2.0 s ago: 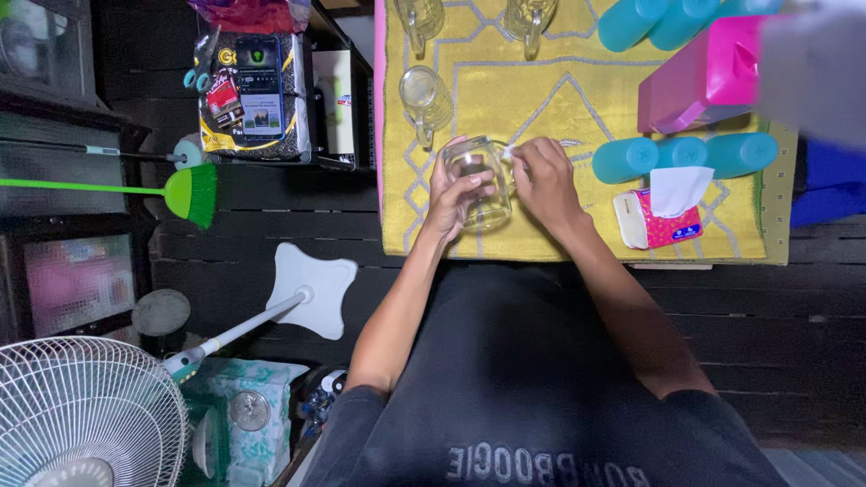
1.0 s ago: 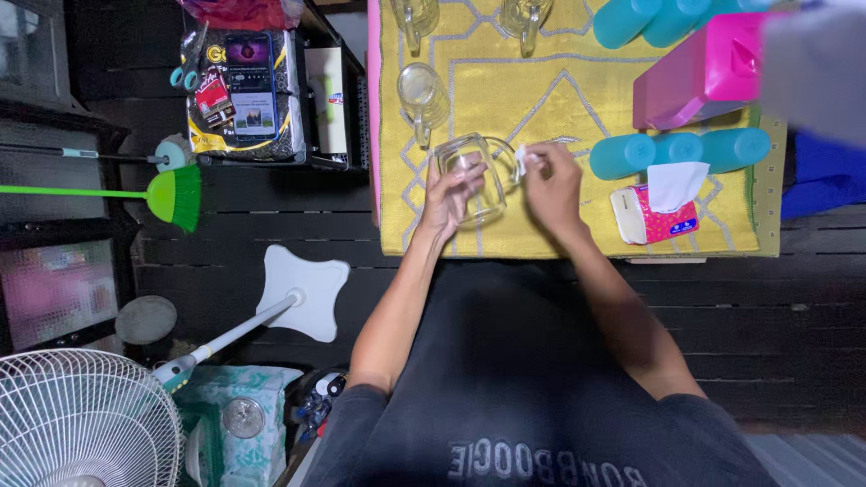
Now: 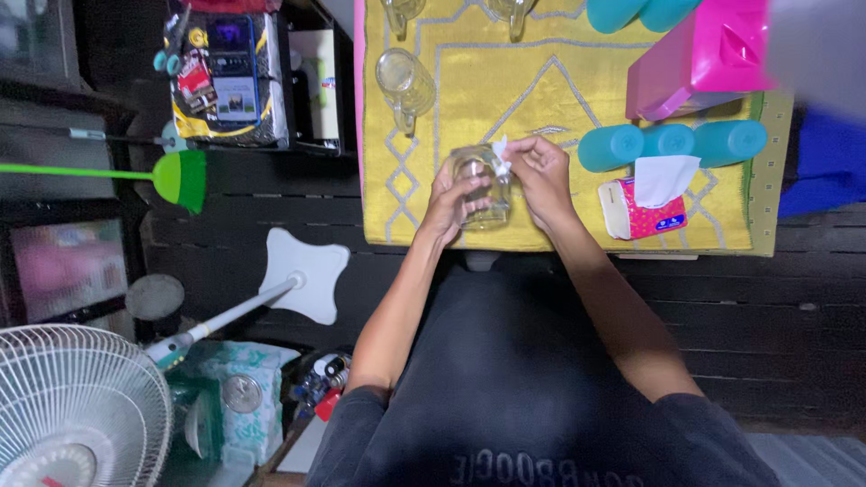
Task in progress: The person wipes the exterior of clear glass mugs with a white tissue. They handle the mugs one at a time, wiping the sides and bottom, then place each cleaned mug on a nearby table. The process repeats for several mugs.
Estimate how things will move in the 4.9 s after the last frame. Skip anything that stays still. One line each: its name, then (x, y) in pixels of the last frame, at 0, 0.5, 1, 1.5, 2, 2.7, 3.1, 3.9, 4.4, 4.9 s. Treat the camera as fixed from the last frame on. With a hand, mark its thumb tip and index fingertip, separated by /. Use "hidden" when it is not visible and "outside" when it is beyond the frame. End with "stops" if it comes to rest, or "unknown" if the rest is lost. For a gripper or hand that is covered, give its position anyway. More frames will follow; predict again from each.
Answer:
smooth clear glass mug: (480, 187) (486, 187) (490, 191) (472, 188) (438, 171) (443, 149) (461, 153) (460, 153) (453, 159) (460, 162)
crumpled white tissue: (501, 156) (518, 188) (491, 169) (459, 160) (440, 146) (494, 176) (470, 173) (455, 194) (469, 198) (446, 182)
left hand: (482, 179)/(476, 150) (482, 182)/(460, 153) (516, 201)/(476, 149) (487, 214)/(461, 154) (455, 197)/(431, 129) (441, 141)/(431, 124) (461, 144)/(446, 124) (446, 140)/(451, 140) (444, 148)/(440, 148) (440, 139)/(461, 146)
right hand: (503, 154)/(505, 149) (522, 188)/(522, 179) (503, 170)/(498, 164) (463, 157)/(457, 150) (439, 146)/(438, 140) (498, 176)/(499, 171) (479, 187)/(473, 176) (465, 201)/(464, 195) (478, 198)/(475, 192) (455, 193)/(452, 184)

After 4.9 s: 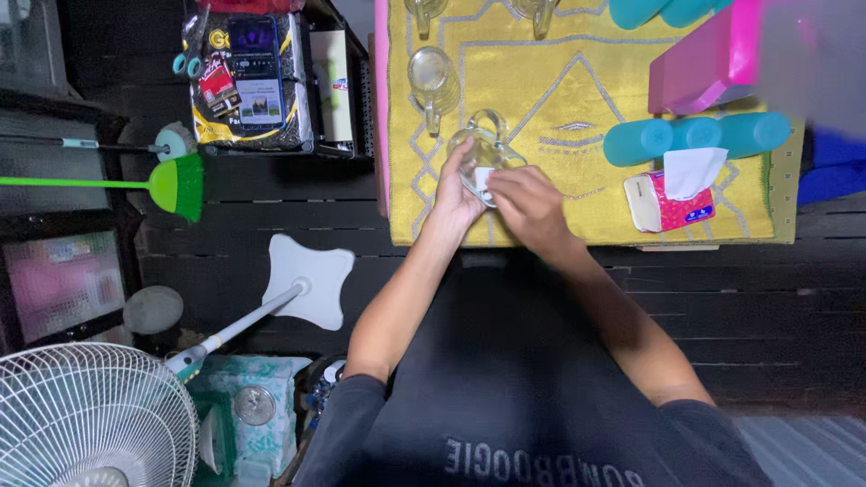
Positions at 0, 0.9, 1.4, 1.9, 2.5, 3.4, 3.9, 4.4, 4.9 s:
crumpled white tissue: (484, 181) (511, 176) (481, 170) (513, 160) (492, 181) (522, 157) (509, 180) (515, 140) (513, 159)
left hand: (468, 139)/(486, 145) (450, 138)/(481, 147) (458, 137)/(480, 142) (481, 152)/(458, 148) (483, 149)/(463, 132) (504, 157)/(465, 116) (485, 150)/(459, 127) (491, 169)/(472, 122) (473, 160)/(461, 125)
right hand: (493, 192)/(491, 183) (515, 187)/(516, 180) (482, 181)/(483, 173) (518, 156)/(522, 150) (498, 186)/(498, 178) (533, 164)/(530, 153) (514, 187)/(517, 179) (521, 143)/(522, 135) (517, 166)/(519, 158)

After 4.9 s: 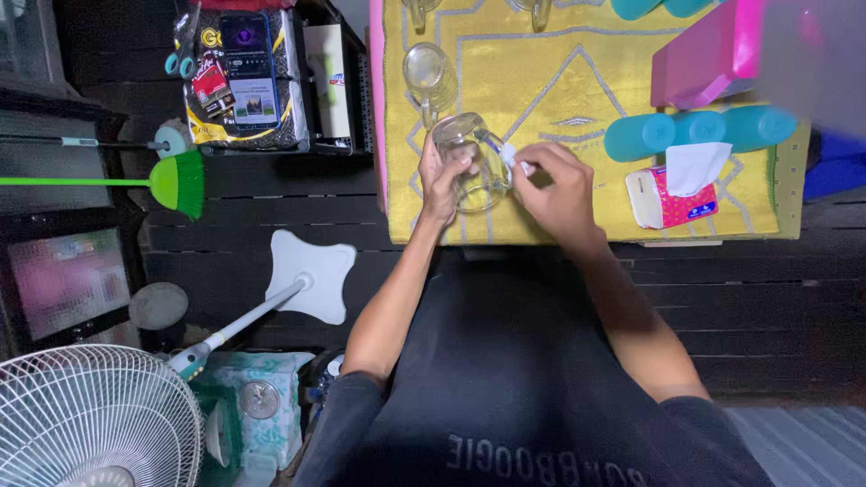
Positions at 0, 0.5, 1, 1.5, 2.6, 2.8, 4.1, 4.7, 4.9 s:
smooth clear glass mug: (471, 162) (455, 156) (481, 178) (484, 178) (486, 170) (472, 166) (502, 175) (549, 165) (600, 181)
crumpled white tissue: (510, 157) (485, 185) (480, 163) (479, 150) (504, 140) (506, 178) (519, 141) (582, 176) (629, 199)
left hand: (470, 158)/(458, 121) (437, 149)/(442, 121) (466, 170)/(479, 142) (470, 167)/(484, 144) (469, 155)/(478, 130) (453, 150)/(476, 142) (519, 201)/(494, 142) (555, 193)/(552, 126) (599, 207)/(615, 143)
right hand: (514, 165)/(516, 156) (494, 195)/(493, 186) (487, 173)/(484, 161) (488, 160)/(487, 151) (510, 153)/(511, 146) (508, 183)/(509, 171) (528, 143)/(526, 136) (586, 178)/(580, 160) (596, 218)/(631, 183)

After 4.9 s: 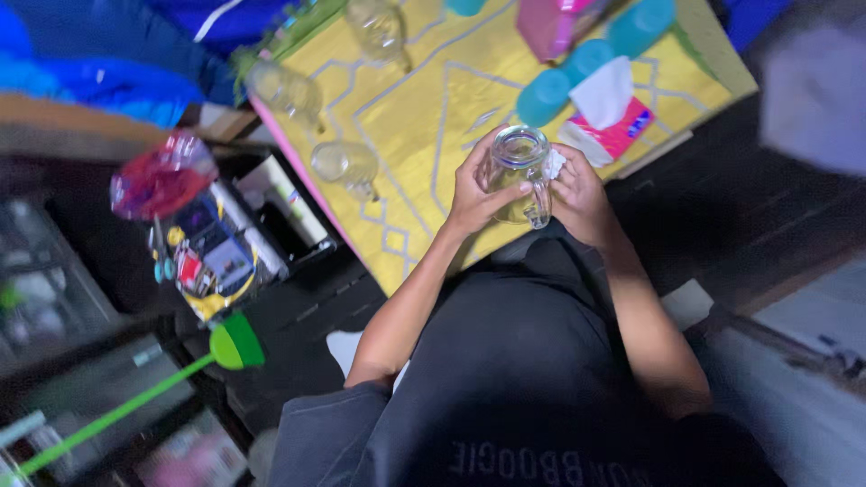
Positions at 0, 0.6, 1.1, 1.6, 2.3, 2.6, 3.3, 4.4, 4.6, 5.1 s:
smooth clear glass mug: (518, 165) (739, 145) outside outside outside outside outside outside outside outside
crumpled white tissue: (553, 164) (749, 162) outside outside outside outside outside outside outside outside
left hand: (527, 188)/(508, 129) (705, 196)/(731, 98) outside outside outside outside outside outside outside outside
right hand: (537, 195)/(548, 149) (707, 181)/(738, 140) outside outside outside outside outside outside outside outside

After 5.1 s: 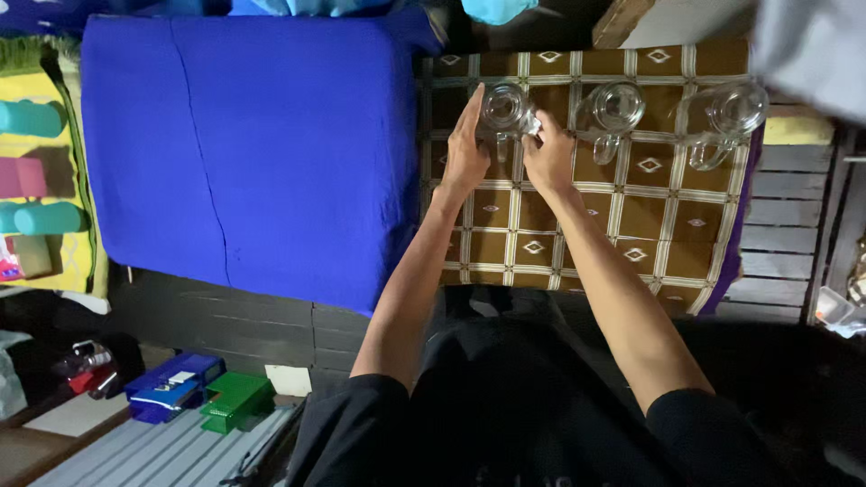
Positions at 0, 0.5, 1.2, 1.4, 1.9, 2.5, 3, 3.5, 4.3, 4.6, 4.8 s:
crumpled white tissue: (534, 126) (447, 193) (324, 286) (278, 320) (218, 354) (106, 357) (46, 362) outside outside outside outside
left hand: (479, 144)/(481, 84) (469, 192)/(458, 154) (300, 313)/(271, 303) (271, 341)/(249, 332) (217, 381)/(200, 375) (115, 386)/(99, 383) (44, 389)/(31, 386) outside outside outside outside
right hand: (524, 135)/(530, 112) (511, 200)/(515, 192) (325, 287)/(316, 281) (280, 324)/(272, 317) (218, 355)/(216, 352) (107, 361)/(109, 353) (45, 363)/(46, 361) outside outside outside outside

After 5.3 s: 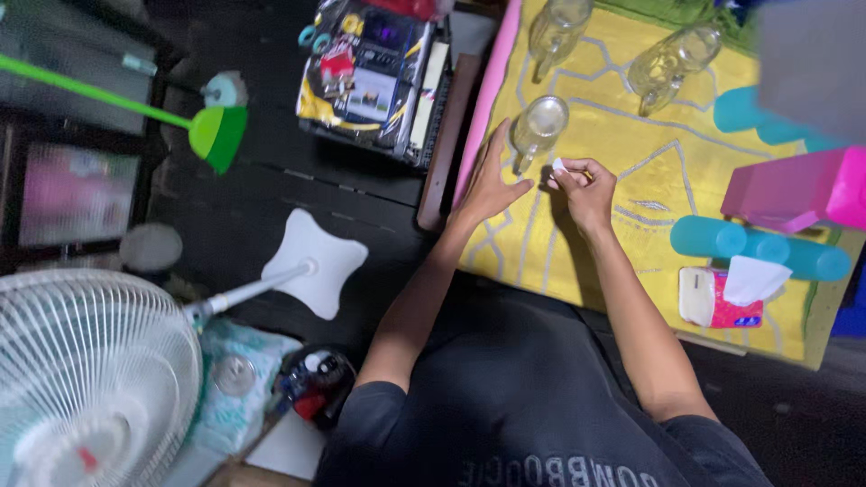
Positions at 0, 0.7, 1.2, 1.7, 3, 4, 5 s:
crumpled white tissue: (558, 166) (565, 181) (537, 197) (535, 214) (566, 173) (558, 193) (566, 188)
textured clear glass mug: (537, 130) (534, 159) (531, 187) (534, 197) (538, 200) (524, 184) (532, 202)
left hand: (530, 182)/(503, 117) (533, 161)/(534, 123) (522, 174)/(533, 157) (528, 182)/(538, 170) (522, 182)/(536, 175) (491, 166)/(520, 163) (508, 180)/(535, 172)
right hand: (559, 170)/(562, 164) (566, 191)/(571, 180) (543, 213)/(545, 203) (544, 220)/(540, 217) (578, 183)/(577, 182) (564, 200)/(564, 197) (568, 193)/(569, 189)

